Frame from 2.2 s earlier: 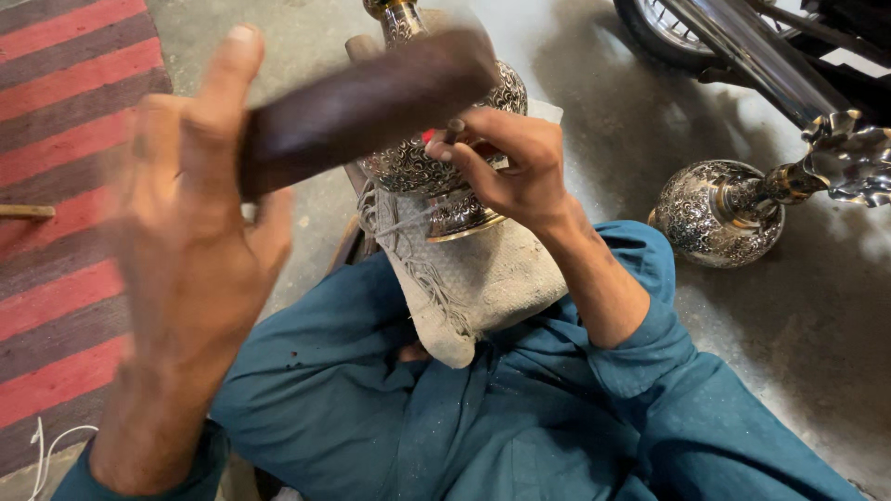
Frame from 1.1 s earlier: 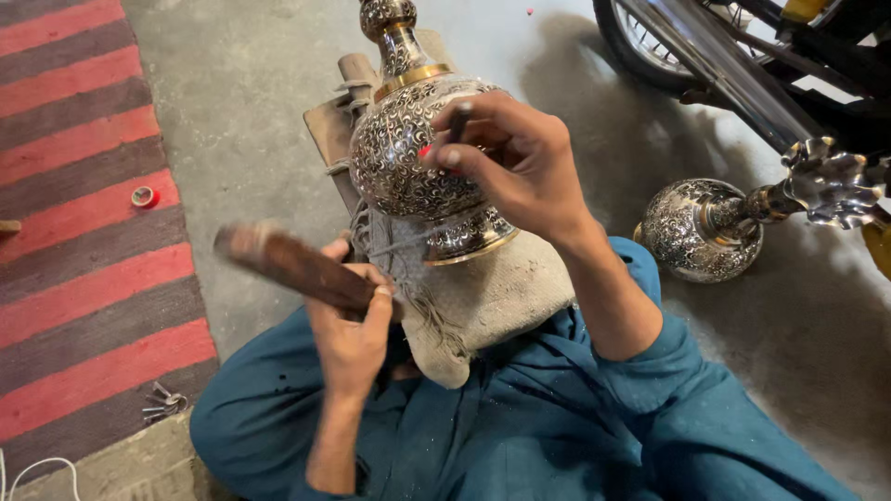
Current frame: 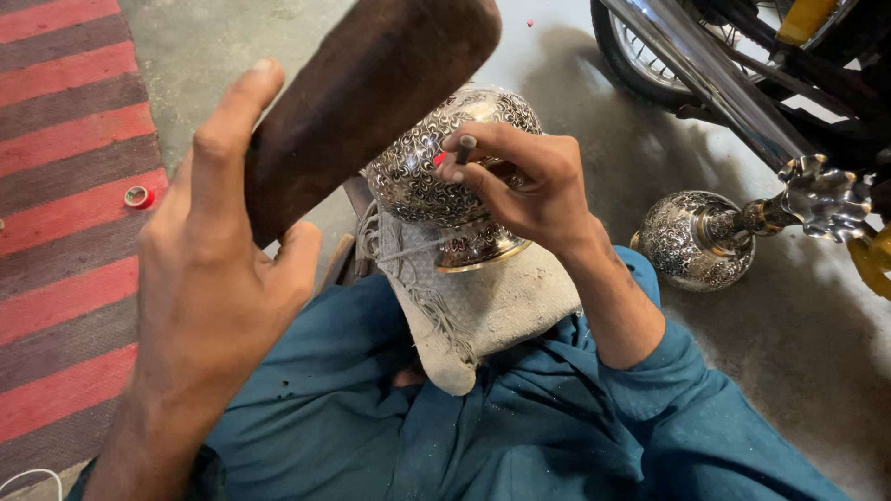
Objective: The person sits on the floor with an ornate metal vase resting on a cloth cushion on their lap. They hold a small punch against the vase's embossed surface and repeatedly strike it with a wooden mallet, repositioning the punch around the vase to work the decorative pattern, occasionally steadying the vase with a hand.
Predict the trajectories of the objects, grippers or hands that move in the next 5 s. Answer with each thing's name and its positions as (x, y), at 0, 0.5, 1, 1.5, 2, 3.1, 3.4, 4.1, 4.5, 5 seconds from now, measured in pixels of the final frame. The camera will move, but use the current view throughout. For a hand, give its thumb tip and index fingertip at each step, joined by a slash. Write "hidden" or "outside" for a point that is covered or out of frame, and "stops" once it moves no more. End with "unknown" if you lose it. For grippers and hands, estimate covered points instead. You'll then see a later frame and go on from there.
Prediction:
dark wooden mallet: (317, 132) (322, 177) (326, 179) (331, 179) (329, 179) (352, 174) (354, 154) (311, 178) (319, 190) (296, 185)
left hand: (301, 214)/(264, 78) (293, 183)/(312, 86) (275, 170)/(315, 98) (278, 175)/(310, 105) (290, 193)/(314, 103) (315, 198)/(325, 91) (301, 188)/(327, 105) (281, 191)/(285, 111) (291, 203)/(281, 124) (270, 207)/(255, 119)
right hand: (456, 170)/(452, 142) (463, 166)/(456, 143) (466, 170)/(461, 158) (468, 175)/(466, 157) (474, 169)/(466, 149) (473, 167)/(469, 146) (472, 164)/(470, 143) (458, 168)/(449, 138) (453, 168)/(440, 141) (449, 175)/(434, 146)

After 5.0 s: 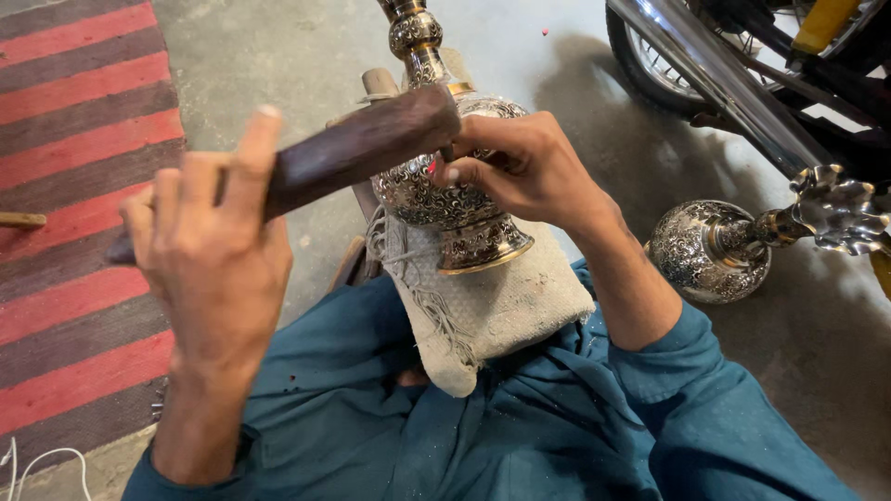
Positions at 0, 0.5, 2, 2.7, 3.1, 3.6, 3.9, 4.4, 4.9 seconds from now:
dark wooden mallet: (292, 177) (283, 187) (317, 169) (409, 331) (411, 361) (422, 297) (383, 338) (385, 131) outside
small metal punch: (448, 154) (444, 143) (454, 141) (624, 145) (623, 130) (595, 79) (539, 65) (530, 75) (530, 71)
ornate metal vase: (440, 153) (440, 153) (440, 153) (440, 153) (454, 132) (461, 116) stops
left hand: (273, 200)/(258, 115) (294, 242)/(255, 167) (291, 204)/(275, 103) (417, 348)/(391, 293) (468, 254)/(521, 213) (426, 312)/(401, 257) (401, 375)/(375, 356) (372, 224)/(332, 119) (394, 72)/outside
right hand: (445, 173)/(430, 143) (440, 165)/(432, 131) (455, 158)/(441, 118) (627, 144)/(637, 126) (626, 131)/(637, 120) (582, 91)/(593, 59) (530, 91)/(525, 57) (522, 94)/(521, 65) (517, 92)/(523, 52)

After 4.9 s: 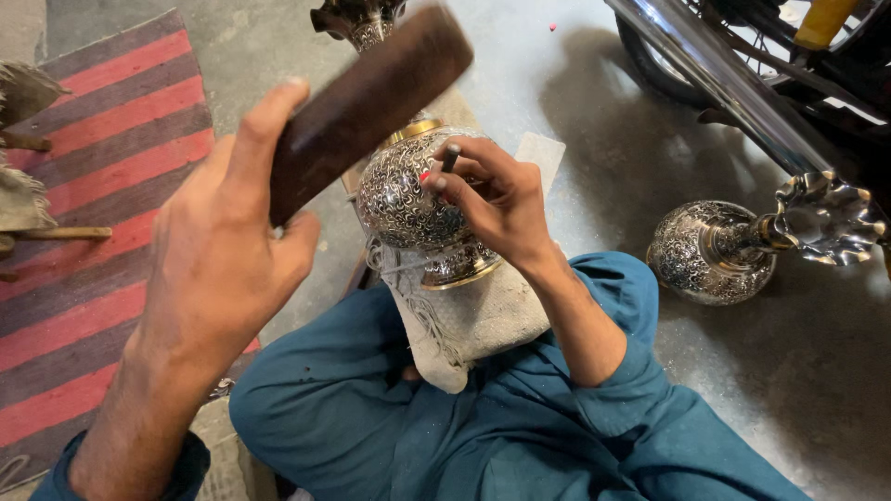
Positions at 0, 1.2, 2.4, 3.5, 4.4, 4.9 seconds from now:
dark wooden mallet: (327, 146) (298, 135) (318, 149) (311, 174) (343, 175) (336, 151)
left hand: (303, 215)/(286, 88) (299, 207)/(253, 98) (302, 212)/(286, 116) (276, 190)/(290, 124) (307, 210)/(320, 134) (327, 217)/(292, 132)

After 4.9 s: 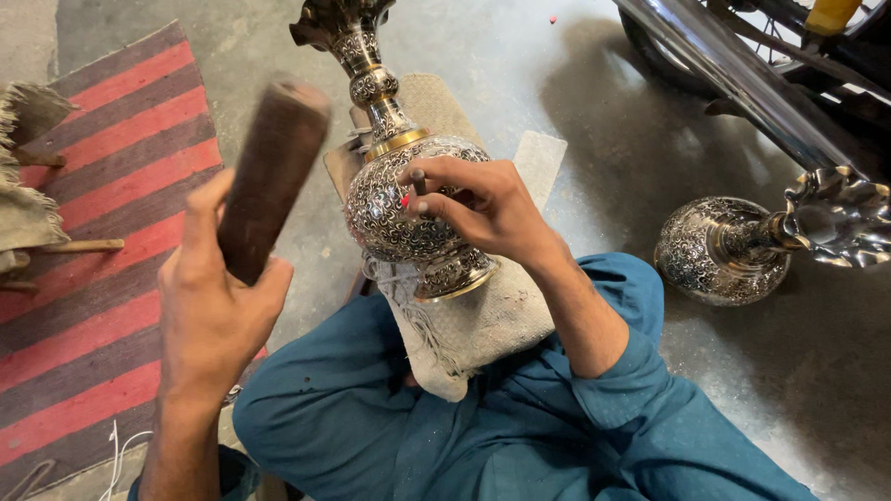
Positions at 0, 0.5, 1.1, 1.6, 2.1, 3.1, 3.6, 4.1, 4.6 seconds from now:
dark wooden mallet: (265, 195) (264, 176) (288, 274) (379, 387) (379, 387) (385, 381) (303, 367) (279, 274) (221, 195)
small metal punch: (420, 188) (423, 186) (530, 113) (485, 89) (487, 77) (464, 136) (373, 161) (380, 166) (381, 167)
left hand: (279, 254)/(231, 169) (258, 234)/(270, 158) (288, 333)/(269, 281) (373, 323)/(351, 288) (318, 165)/(323, 146) (406, 398)/(388, 365) (371, 350)/(338, 334) (326, 312)/(289, 274) (272, 250)/(214, 180)
right hand: (419, 201)/(406, 171) (421, 200)/(405, 173) (525, 121)/(524, 100) (487, 82)/(485, 72) (493, 67)/(485, 55) (465, 146)/(453, 118) (378, 183)/(358, 163) (384, 187)/(362, 158) (387, 188)/(362, 154)

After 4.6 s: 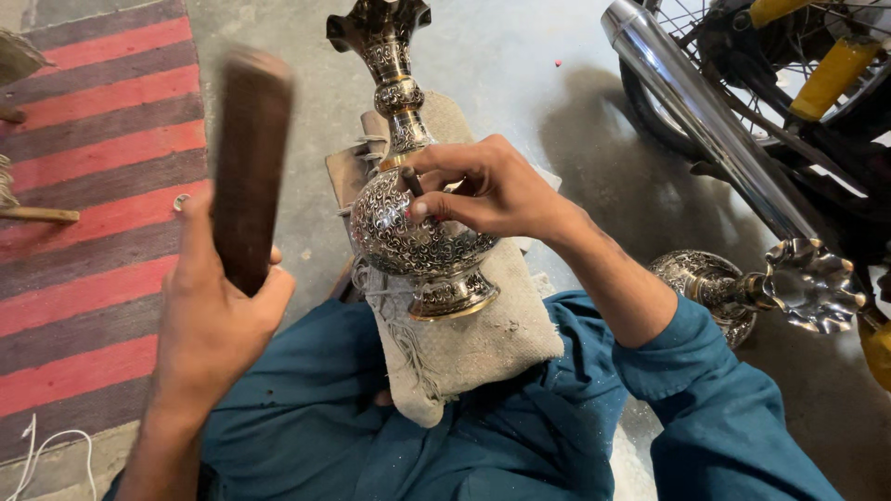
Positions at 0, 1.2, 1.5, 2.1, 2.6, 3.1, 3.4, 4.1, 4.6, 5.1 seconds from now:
dark wooden mallet: (248, 195) (264, 216) (245, 200) (270, 210) (280, 243) (294, 232) (300, 214) (282, 203) (304, 202) (300, 211)
left hand: (282, 260)/(232, 174) (255, 248)/(258, 162) (261, 248)/(215, 152) (255, 240)/(253, 162) (311, 289)/(277, 253) (303, 287)/(268, 229) (301, 265)/(275, 181) (297, 251)/(253, 164) (305, 257)/(282, 175) (281, 248)/(274, 176)
right hand: (418, 209)/(395, 169) (416, 210)/(391, 180) (418, 205)/(390, 172) (425, 204)/(393, 174) (413, 194)/(387, 162) (414, 211)/(387, 173) (417, 211)/(394, 178) (417, 209)/(389, 177) (420, 207)/(395, 184) (421, 210)/(393, 189)

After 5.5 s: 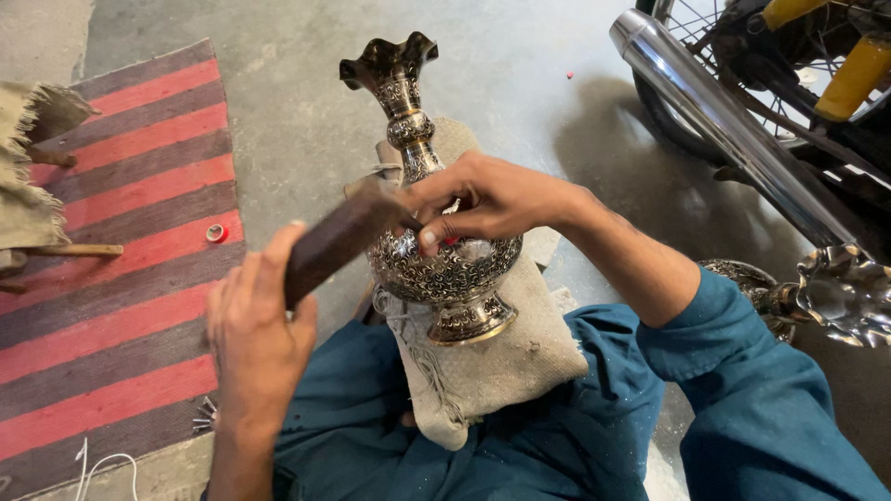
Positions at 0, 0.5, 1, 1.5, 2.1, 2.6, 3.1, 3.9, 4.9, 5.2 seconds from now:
dark wooden mallet: (313, 259) (294, 254) (299, 274) (368, 376) (362, 397) (401, 448) (392, 412) (342, 293) (337, 247) (336, 216)
small metal punch: (415, 225) (413, 225) (430, 199) (473, 238) (490, 268) (502, 237) (484, 210) (480, 225) (466, 228) (463, 228)
left hand: (301, 297)/(293, 225) (294, 287)/(263, 212) (299, 317)/(273, 251) (425, 384)/(404, 370) (413, 423)/(378, 390) (454, 424)/(421, 415) (447, 403)/(425, 391) (353, 352)/(313, 300) (325, 284)/(346, 201) (316, 280)/(329, 194)
right hand: (427, 244)/(398, 225) (430, 242)/(401, 228) (441, 213)/(419, 198) (473, 263)/(458, 235) (482, 284)/(471, 263) (496, 254)/(486, 234) (480, 234)/(468, 207) (477, 241)/(469, 213) (460, 242)/(453, 213) (458, 240)/(449, 212)

